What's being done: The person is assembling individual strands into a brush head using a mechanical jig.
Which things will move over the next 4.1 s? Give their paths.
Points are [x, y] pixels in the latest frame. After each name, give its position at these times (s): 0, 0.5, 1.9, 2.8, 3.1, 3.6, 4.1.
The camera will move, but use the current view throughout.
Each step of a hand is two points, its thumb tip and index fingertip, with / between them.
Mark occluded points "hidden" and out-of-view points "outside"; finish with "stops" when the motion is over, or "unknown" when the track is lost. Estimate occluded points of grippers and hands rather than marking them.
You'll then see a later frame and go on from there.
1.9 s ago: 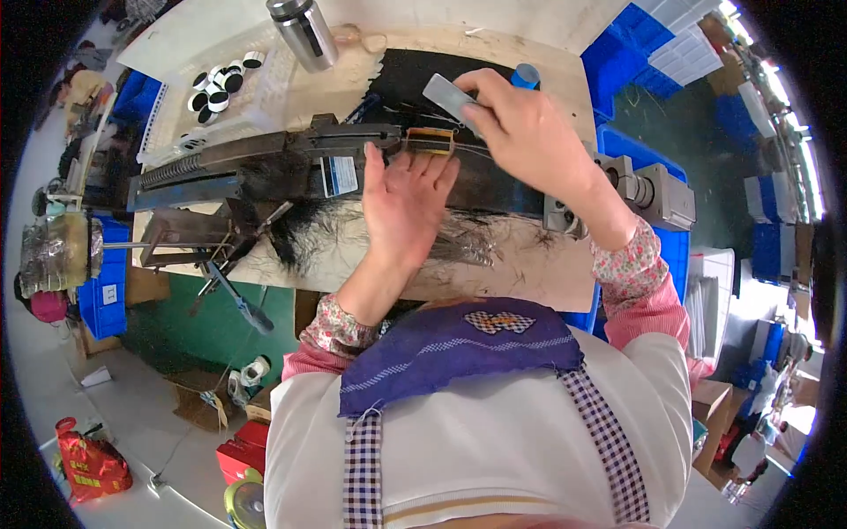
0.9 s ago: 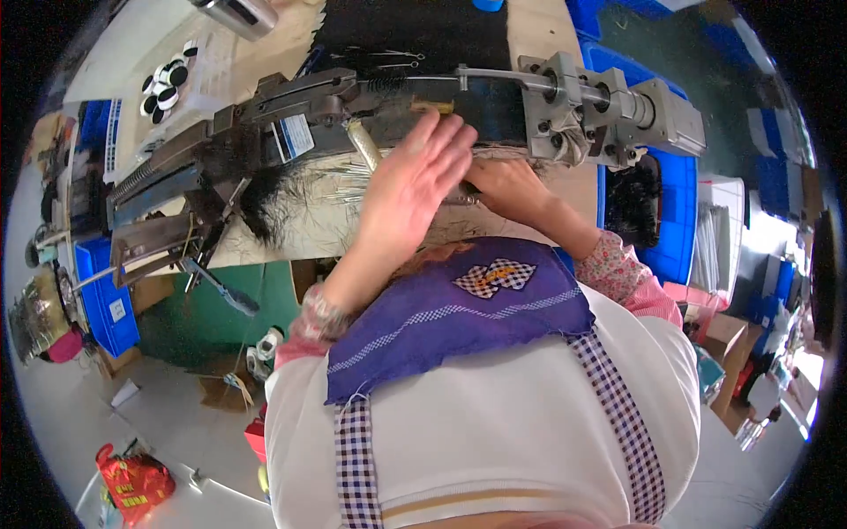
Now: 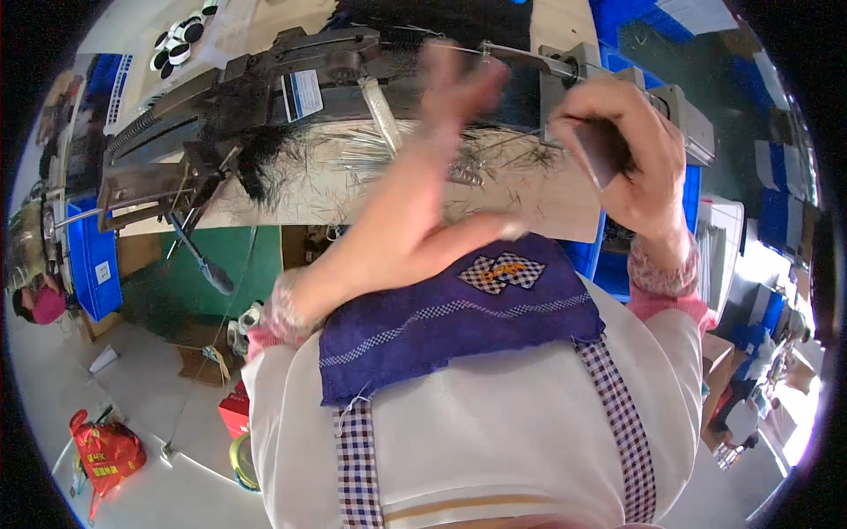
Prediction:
flat grey metal plate: [596, 152] [452, 59] [389, 35] hidden hidden [586, 61] [597, 35]
yellow bristle holder: [449, 104] [449, 104] [449, 104] [451, 94] [459, 107] [552, 70] [565, 48]
blue-handled feeder lever: [216, 276] [216, 276] [216, 276] [216, 276] [183, 227] [229, 253] [229, 253]
left hand: [498, 194]/[476, 84] [412, 127]/[425, 145] [331, 111]/[368, 123] [224, 174]/[245, 176] [213, 225]/[195, 222] [236, 157]/[253, 155] [427, 54]/[441, 72]
right hand: [557, 130]/[566, 110] [481, 62]/[468, 50] [378, 51]/[383, 35] [456, 84]/[466, 72] [469, 97]/[478, 88] [559, 52]/[566, 52] [574, 33]/[573, 32]

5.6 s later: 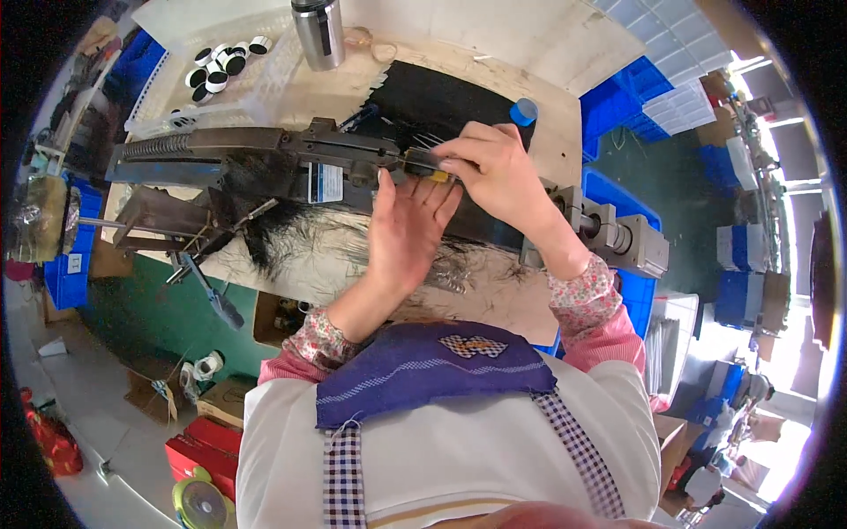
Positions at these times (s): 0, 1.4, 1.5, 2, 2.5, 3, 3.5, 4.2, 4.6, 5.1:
flat grey metal plate: [423, 160] [449, 126] [454, 134] [450, 220] [447, 273] [485, 271] [479, 277] [468, 270] [489, 262] [479, 177]
yellow bristle holder: [435, 173] [428, 165] [429, 165] [428, 176] [463, 201] stops
blue-handled feeder lever: [228, 312] [228, 312] [228, 312] [228, 312] [228, 312] [186, 318] [222, 322] stops
left hand: [378, 169]/[436, 160] [370, 163]/[432, 165] [364, 166]/[423, 165] [386, 162]/[421, 167] [401, 300]/[409, 250] [196, 312]/[162, 311] [420, 271]/[439, 253] [415, 269]/[431, 250] [477, 269]/[488, 200] [412, 240]/[421, 247]
right hand: [449, 162]/[443, 155] [468, 143]/[466, 128] [469, 156]/[470, 140] [459, 190]/[464, 175] [455, 277]/[451, 267] [473, 276]/[475, 260] [473, 283]/[473, 265] [459, 277]/[468, 265] [517, 262]/[522, 249] [493, 184]/[482, 165]

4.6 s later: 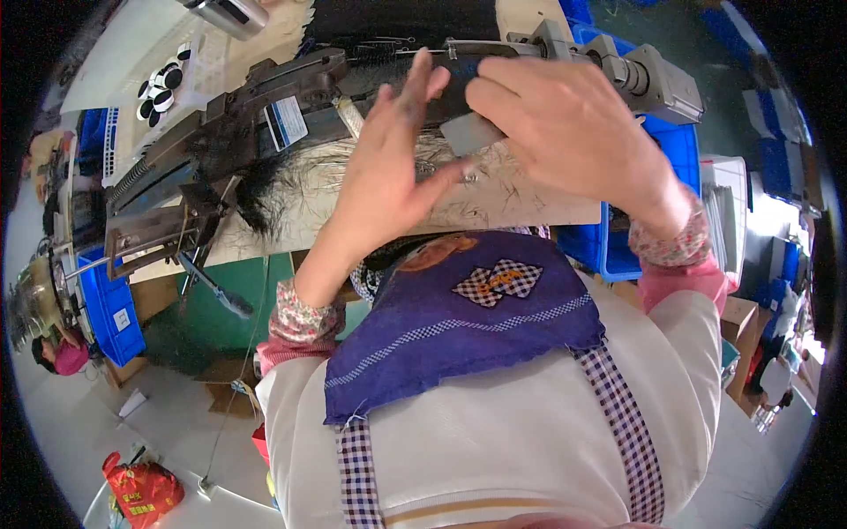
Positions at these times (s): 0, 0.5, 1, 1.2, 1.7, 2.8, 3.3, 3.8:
flat grey metal plate: [470, 132] [435, 52] [427, 81] [419, 72] [399, 52] hidden hidden hidden
yellow bristle holder: [425, 82] [425, 82] [425, 82] [425, 82] [425, 82] [431, 81] [483, 149] [468, 38]
U-shaped metal snips: hidden [378, 114] [210, 200] [441, 126] hidden hidden hidden hidden
silver clamp handle: [351, 118] [351, 118] [257, 150] [337, 135] stops
black twisted-wire brush: [376, 57] [376, 57] [383, 62] [351, 30] hidden hidden hidden hidden
left hand: [462, 147]/[436, 61] [385, 143]/[399, 147] [227, 215]/[231, 199] [421, 149]/[429, 146] [358, 79]/[363, 73] [226, 205]/[250, 198] [302, 135]/[325, 136] [374, 59]/[396, 77]
right hand: [506, 124]/[506, 106] [455, 54]/[433, 39] [447, 77]/[437, 68] [403, 23]/[399, 18] [401, 59]/[396, 44] [441, 87]/[438, 69] [479, 142]/[491, 127] [500, 36]/[480, 20]

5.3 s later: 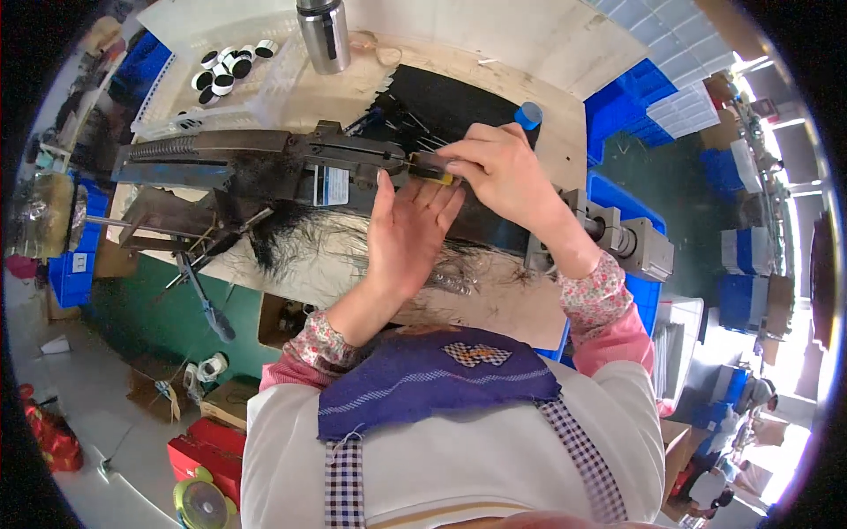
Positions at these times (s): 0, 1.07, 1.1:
yellow bristle holder: [434, 176] [422, 160] [423, 160]
left hand: [379, 170]/[439, 164] [369, 163]/[414, 181] [369, 162]/[414, 182]
right hand: [458, 166]/[449, 157] [457, 184]/[462, 169] [452, 189]/[458, 174]

